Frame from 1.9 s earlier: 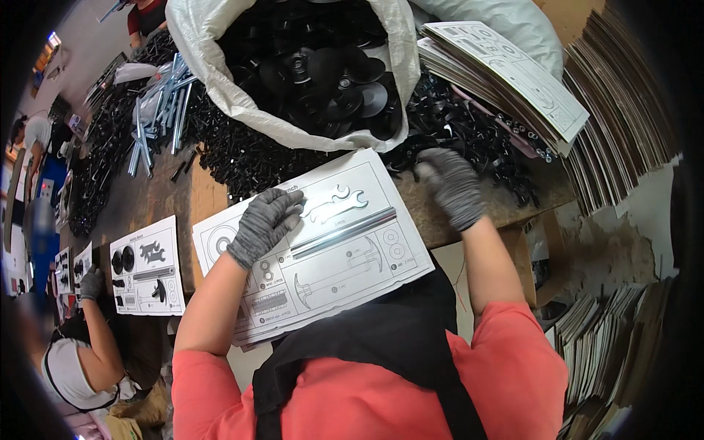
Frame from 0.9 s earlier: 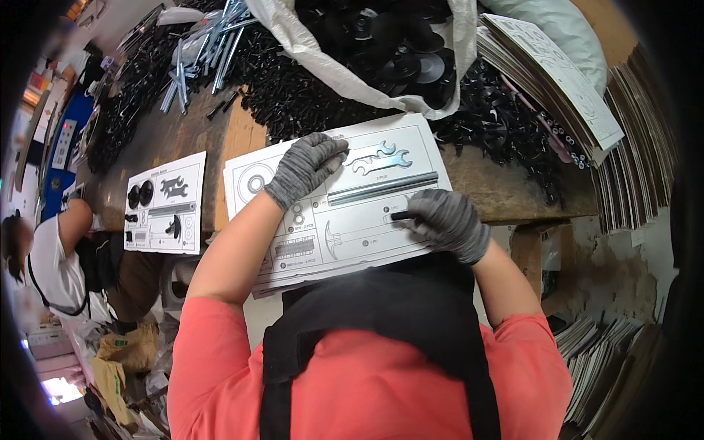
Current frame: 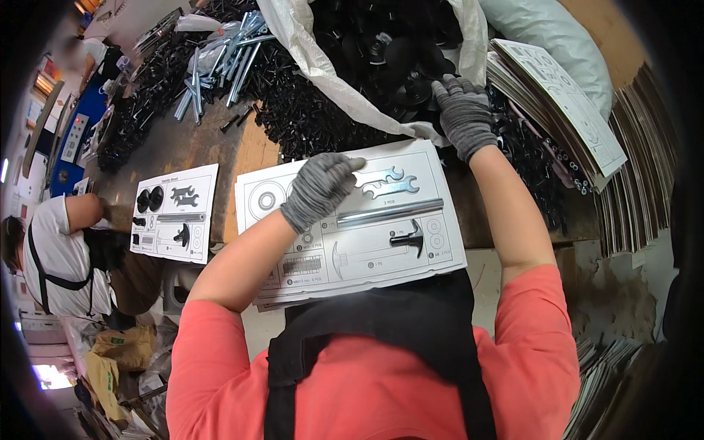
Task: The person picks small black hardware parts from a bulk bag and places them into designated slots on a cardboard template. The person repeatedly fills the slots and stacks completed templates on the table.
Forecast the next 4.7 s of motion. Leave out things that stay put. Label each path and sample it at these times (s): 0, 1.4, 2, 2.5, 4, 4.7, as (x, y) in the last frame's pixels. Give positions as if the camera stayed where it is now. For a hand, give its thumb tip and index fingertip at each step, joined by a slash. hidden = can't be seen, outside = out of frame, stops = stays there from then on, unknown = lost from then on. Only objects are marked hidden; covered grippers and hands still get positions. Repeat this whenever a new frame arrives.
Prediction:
white printed cardboard template: (352, 225) (352, 225) (340, 221) stops
long black bolt: (230, 123) (230, 123) (230, 123) (230, 123) (260, 237) (261, 229)
long black bolt: (244, 117) (244, 117) (244, 117) (244, 117) (311, 233) (301, 232)
left hand: (352, 181)/(364, 162) (271, 204)/(275, 183) (251, 216)/(244, 196) (236, 133)/(212, 127) (261, 242)/(250, 241) (261, 236)/(258, 233)
right hand: (444, 108)/(437, 83) (311, 197)/(308, 180) (374, 166)/(373, 161) (388, 157)/(383, 153) (325, 247)/(311, 229) (309, 244)/(307, 233)

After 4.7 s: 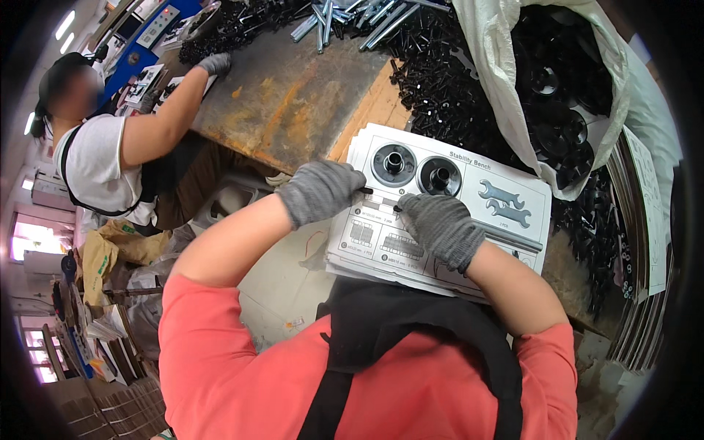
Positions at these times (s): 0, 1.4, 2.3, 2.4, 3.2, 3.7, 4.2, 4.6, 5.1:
long black bolt: (365, 190) (383, 200) stops
long black bolt: (398, 209) (381, 207) stops
left hand: (358, 196)/(354, 191) (391, 106)/(403, 89) (384, 105)/(386, 95) (380, 104)/(380, 94) (346, 224)/(365, 210) (347, 231)/(359, 208) (356, 241)/(360, 217) (365, 246)/(366, 216) (365, 248)/(369, 221)
right hand: (407, 227)/(406, 214) (463, 110)/(450, 88) (457, 120)/(452, 112) (455, 120)/(451, 112) (448, 119)/(445, 113) (357, 239)/(362, 230) (380, 241)/(384, 229) (382, 246)/(381, 237) (426, 264)/(419, 245)

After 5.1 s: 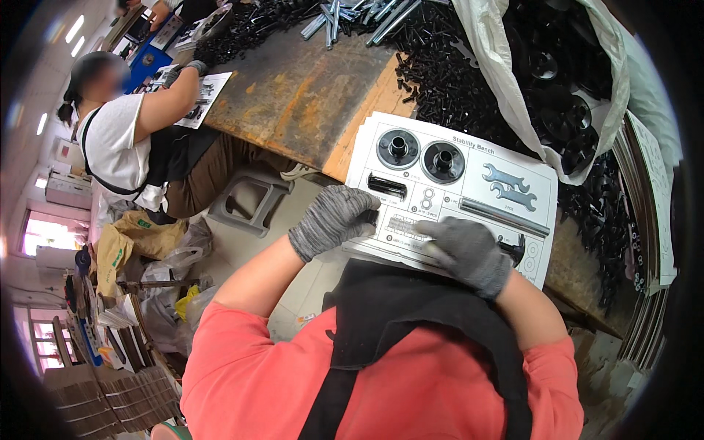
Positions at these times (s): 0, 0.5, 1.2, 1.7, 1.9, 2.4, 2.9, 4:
white printed cardboard template: (449, 198) (452, 205) (415, 186) (325, 144) (312, 134) (293, 127) (290, 124) (278, 115)
black T-shaped handle: (514, 250) (513, 251) (462, 239) (337, 181) (318, 166) (298, 153) (296, 147) hidden
black round plastic foot: (398, 147) (396, 149) (353, 127) (275, 96) (268, 91) (255, 93) (254, 91) (255, 87)
black round plastic foot: (443, 161) (441, 161) (396, 141) (303, 106) (291, 98) (275, 99) (272, 97) (271, 94)
long black bolt: (387, 181) (386, 183) (338, 158) (257, 117) (251, 110) (240, 109) stops
long black bolt: (386, 188) (384, 189) (337, 164) (255, 123) (250, 114) (239, 113) stops
bunch of short black screws: (370, 218) (364, 216) (317, 186) (239, 137) (234, 128) (225, 127) stops
flat silver wrench: (514, 196) (523, 195) (465, 181) (353, 137) (337, 125) (315, 119) (312, 111) hidden
flat silver wrench: (506, 178) (510, 179) (461, 164) (354, 123) (337, 113) (316, 109) (311, 105) (298, 101)
pair of silver metal rods: (504, 217) (512, 218) (449, 202) (334, 153) (321, 141) (302, 133) (301, 126) hidden
left hand: (371, 232)/(374, 205) (363, 230)/(361, 197) (282, 189)/(295, 174) (270, 162)/(279, 151) (256, 149)/(265, 141) (242, 144)/(250, 141) (234, 136)/(222, 138) (371, 71)/(360, 78)
right hand: (430, 246)/(423, 228) (546, 252)/(550, 230) (505, 252)/(502, 222) (404, 224)/(389, 185) (414, 218)/(399, 182) (492, 216)/(488, 190) (498, 211)/(496, 195) (493, 207)/(488, 194)

